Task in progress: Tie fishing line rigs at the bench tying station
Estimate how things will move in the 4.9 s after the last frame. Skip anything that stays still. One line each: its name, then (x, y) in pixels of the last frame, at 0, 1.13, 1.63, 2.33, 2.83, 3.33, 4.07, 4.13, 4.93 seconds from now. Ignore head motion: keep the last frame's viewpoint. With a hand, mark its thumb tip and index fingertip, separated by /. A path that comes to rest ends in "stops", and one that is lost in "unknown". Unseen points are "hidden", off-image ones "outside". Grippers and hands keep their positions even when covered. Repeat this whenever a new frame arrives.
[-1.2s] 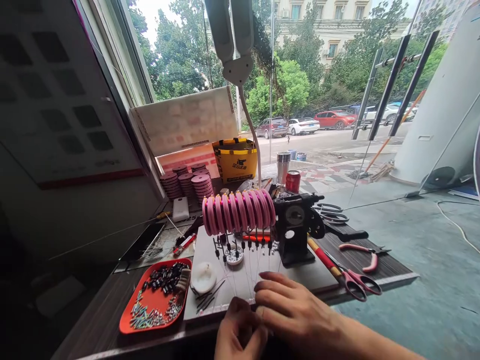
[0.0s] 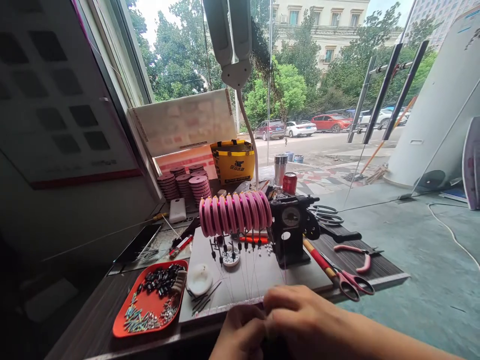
thin clear fishing line: (259, 306) (259, 295) (253, 295) (264, 307) (260, 300) (261, 299) (250, 295) (251, 293) (248, 290)
left hand: (271, 320)/(267, 328) (271, 305)/(273, 325) unknown
right hand: (279, 324)/(277, 343) (263, 305)/(270, 321) (257, 285)/(261, 299) (288, 339)/(285, 346) (262, 313)/(268, 329) (274, 325)/(268, 334) (253, 281)/(258, 290) (255, 285)/(257, 289) (249, 280)/(254, 294)

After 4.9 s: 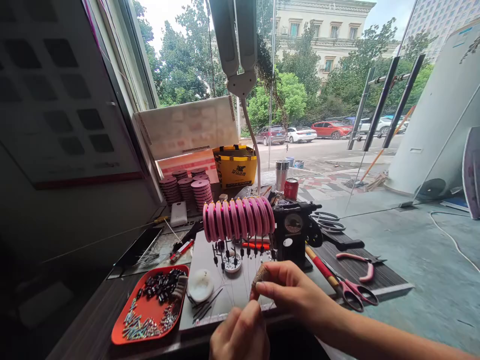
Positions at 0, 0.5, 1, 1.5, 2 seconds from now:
thin clear fishing line: (253, 298) (266, 317) (252, 305) (266, 317) (251, 307)
left hand: (248, 320)/(268, 326) (264, 332)/(259, 338) (253, 323)/(270, 337) (269, 327)/(264, 342) (251, 321)/(265, 332)
right hand: (255, 287)/(260, 302) (288, 359)/(273, 350) (255, 294)/(258, 300) outside/(272, 357) (249, 307)/(256, 310)

